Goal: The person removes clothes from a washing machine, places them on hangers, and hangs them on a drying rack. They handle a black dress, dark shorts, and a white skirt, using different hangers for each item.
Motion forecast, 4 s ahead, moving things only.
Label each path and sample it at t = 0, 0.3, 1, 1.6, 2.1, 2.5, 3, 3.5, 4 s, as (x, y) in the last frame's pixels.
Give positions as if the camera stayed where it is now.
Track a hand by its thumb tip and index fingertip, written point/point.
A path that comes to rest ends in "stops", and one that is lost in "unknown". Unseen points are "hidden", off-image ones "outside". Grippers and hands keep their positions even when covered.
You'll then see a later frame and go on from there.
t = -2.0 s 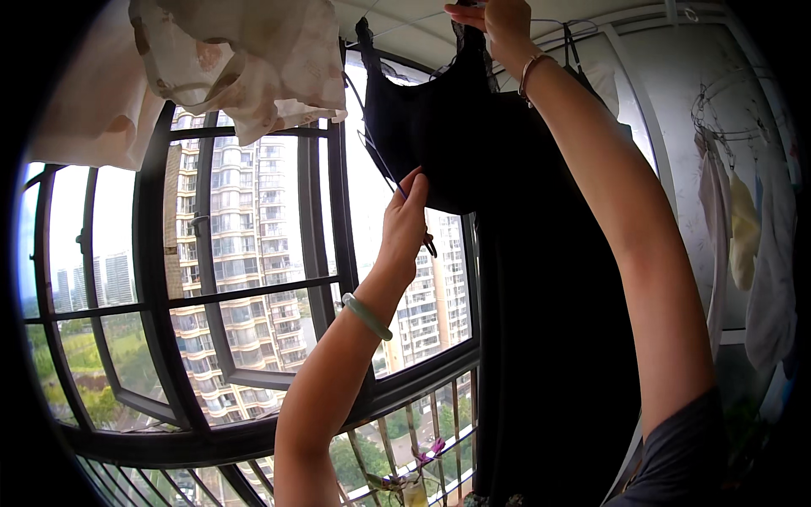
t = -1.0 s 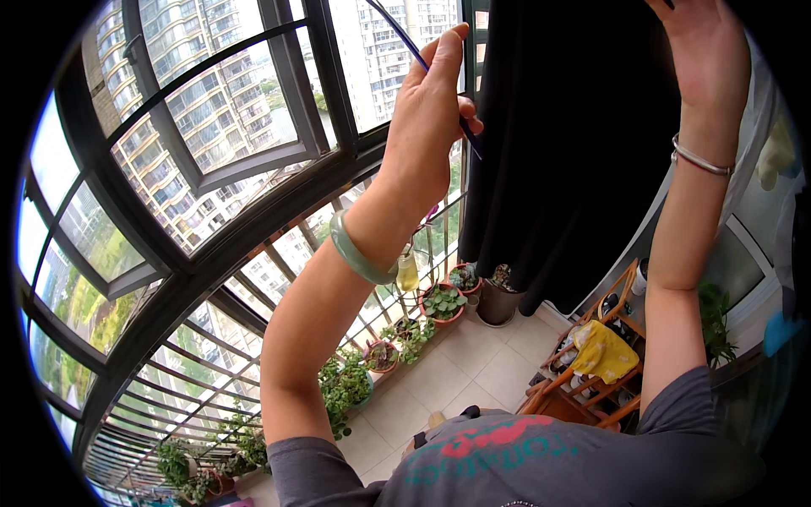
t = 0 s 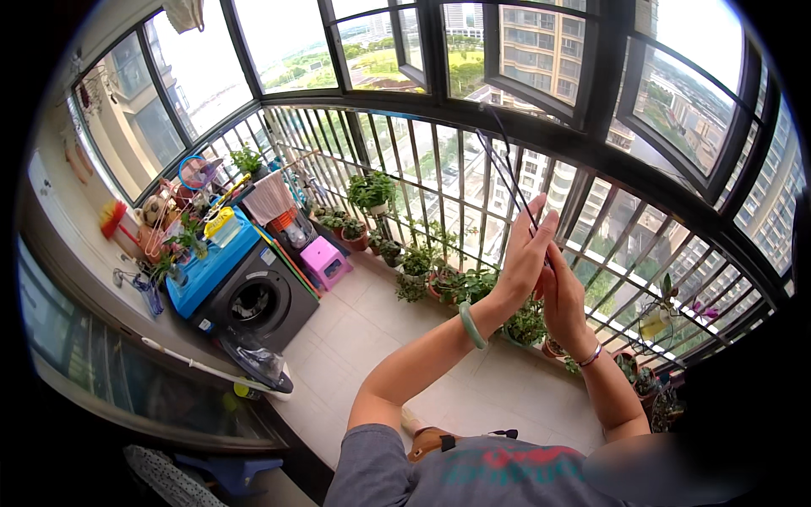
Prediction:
purple wire hanger: (509, 177) (359, 220) (202, 294) (164, 302) (154, 279) (153, 277) (156, 280) stops
left hand: (548, 217)/(537, 195) (377, 242)/(384, 236) (219, 304)/(225, 300) (173, 312)/(176, 311) (160, 288)/(162, 289) (158, 288)/(161, 288) (159, 287)/(161, 288) (158, 288)/(160, 288) (162, 290)/(165, 293)
right hand: (545, 270)/(547, 237) (396, 257)/(388, 246) (232, 313)/(228, 310) (182, 317)/(177, 313) (168, 301)/(169, 301) stops

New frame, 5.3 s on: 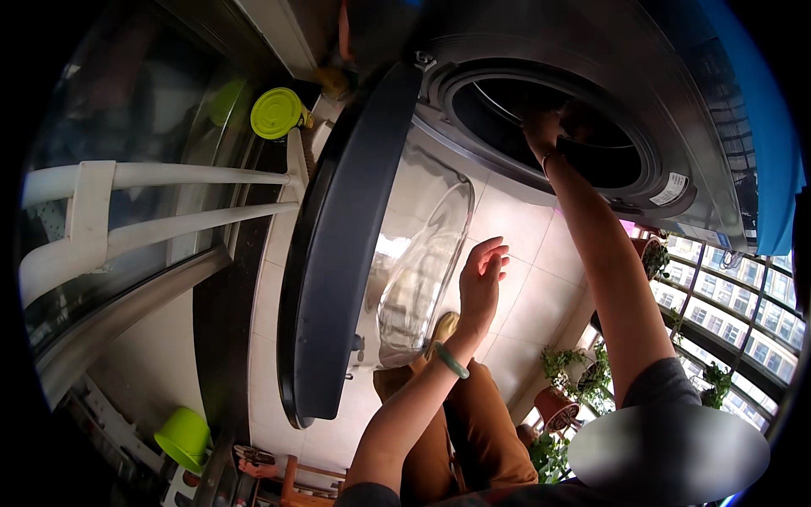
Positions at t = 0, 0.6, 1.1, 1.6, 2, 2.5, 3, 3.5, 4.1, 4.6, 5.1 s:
dark gray shorts: hidden hidden hidden (549, 211) (572, 447) hidden hidden hidden hidden hidden hidden
left hand: (498, 253)/(499, 240) (511, 272)/(518, 264) (512, 281)/(519, 273) (464, 255)/(486, 243) (494, 437)/(512, 406) unknown
right hand: (514, 100)/(515, 95) (551, 91)/(552, 73) (567, 86)/(560, 75) (597, 216)/(582, 215) (670, 406)/(651, 412) outside unknown

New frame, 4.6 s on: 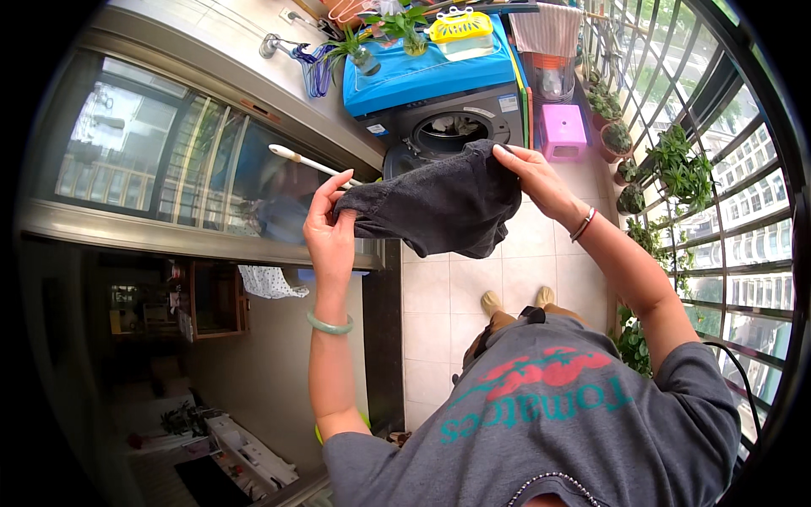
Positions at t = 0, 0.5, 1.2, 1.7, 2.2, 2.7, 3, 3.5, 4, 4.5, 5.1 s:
dark gray shorts: (437, 203) (478, 206) (484, 245) (476, 168) (507, 140) (517, 130) (534, 99) (549, 98) (588, 79) (601, 70) (596, 72)
left hand: (359, 199)/(355, 174) (443, 215)/(452, 204) (452, 216)/(441, 209) (401, 166)/(395, 167) (417, 115)/(427, 107) (465, 122)/(465, 121) (500, 94)/(504, 92) (548, 86)/(549, 86) (588, 86)/(589, 85) (603, 77)/(604, 76) (599, 79)/(600, 78)
right hand: (496, 149)/(480, 157) (480, 123)/(476, 142) (530, 173)/(535, 167) (544, 124)/(557, 123) (576, 86)/(582, 86) (574, 97)/(580, 100) (565, 85)/(572, 95) (559, 69)/(558, 78) (630, 74)/(632, 76) (627, 83)/(627, 83) (638, 78)/(636, 76)

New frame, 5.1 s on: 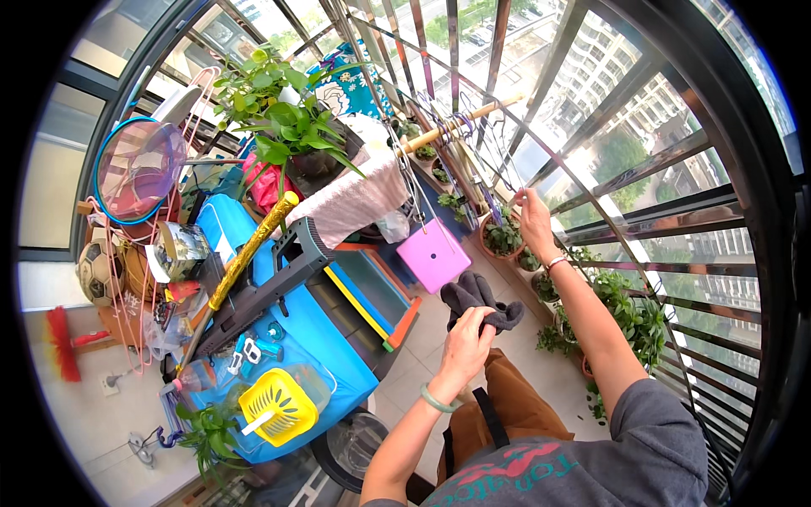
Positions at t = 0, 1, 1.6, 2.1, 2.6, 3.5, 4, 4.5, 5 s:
dark gray shorts: (479, 302) outside outside outside outside outside outside outside outside
light blue hanger: (497, 158) outside outside outside outside outside outside outside outside
left hand: (491, 323)/(491, 314) outside outside outside outside outside outside outside outside
right hand: (525, 201)/(520, 195) outside outside outside outside outside outside outside outside

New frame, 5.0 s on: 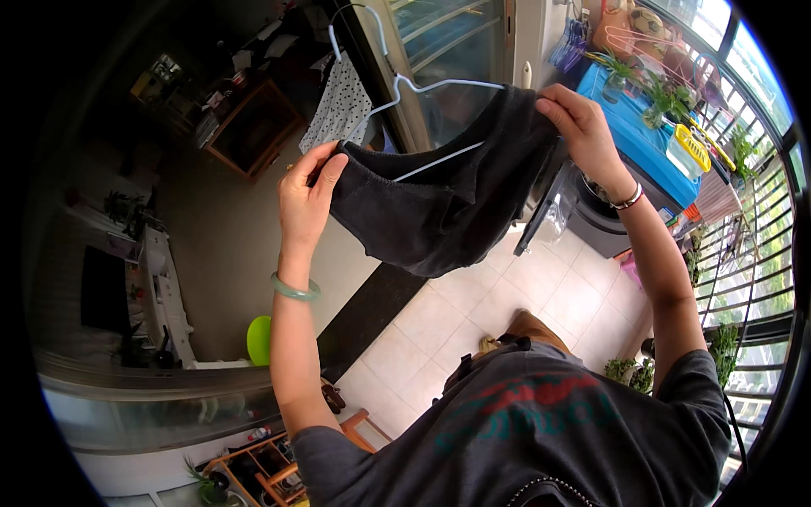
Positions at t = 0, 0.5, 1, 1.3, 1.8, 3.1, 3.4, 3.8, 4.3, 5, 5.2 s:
dark gray shorts: (437, 203) (402, 195) (363, 189) (346, 173) (334, 160) (284, 130) (283, 122) (312, 99) (350, 86) stops
light blue hanger: (416, 124) (360, 123) (323, 111) (308, 108) (301, 109) (264, 104) (274, 89) (312, 66) (371, 49) stops
left hand: (343, 155)/(339, 145) (280, 154)/(282, 158) (261, 153)/(255, 160) (243, 138)/(242, 144) (257, 143)/(250, 139) (246, 108)/(248, 104) (253, 89)/(255, 86) (297, 60)/(299, 57) (358, 43)/(360, 42) (350, 51)/(354, 47) (349, 79)/(354, 78)
right hand: (538, 106)/(538, 102) (476, 87)/(479, 94) (409, 81)/(416, 76) (392, 73)/(400, 75) (373, 98)/(375, 89) (292, 113)/(295, 108) (295, 108)/(301, 103) (327, 87)/(333, 84) (377, 70)/(385, 68) (374, 66)/(384, 67) (363, 84)/(368, 89)

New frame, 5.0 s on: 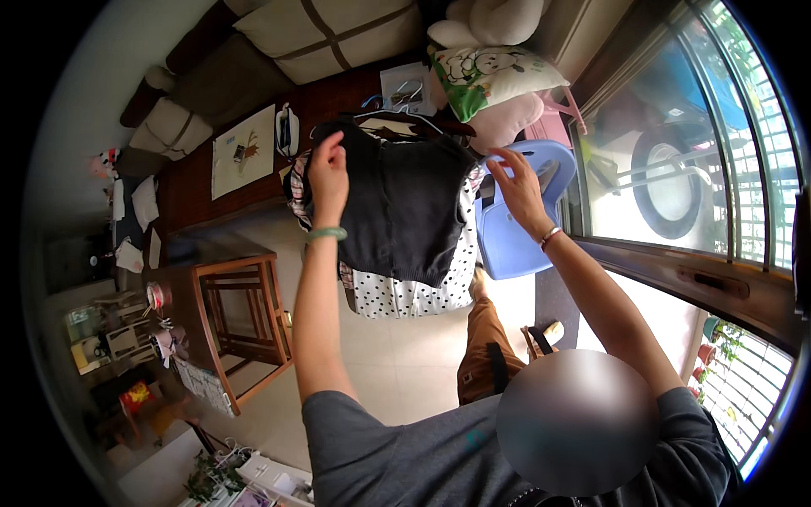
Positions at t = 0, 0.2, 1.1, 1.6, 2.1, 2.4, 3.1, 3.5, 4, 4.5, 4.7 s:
white skirt: hidden hidden hidden (673, 122) (673, 122) (673, 122) (673, 122) (683, 133) (694, 149) (703, 159) (710, 167)
left hand: (345, 149)/(343, 136) (454, 220)/(457, 209) (694, 312)/(693, 307) (734, 240)/(734, 234) (735, 237)/(733, 228) (729, 229)/(726, 221) (695, 171)/(692, 167) (685, 168)/(683, 164) (684, 152)/(682, 151) (715, 209)/(710, 198) (701, 201)/(691, 194)
right hand: (490, 165)/(493, 151) (543, 232)/(535, 225) (705, 308)/(695, 311) (737, 234)/(732, 235) (735, 221)/(732, 224) (730, 205)/(725, 207) (667, 133)/(662, 124) (655, 114)/(649, 108) (712, 195)/(709, 195) (698, 148)/(693, 150) (715, 162)/(706, 160)

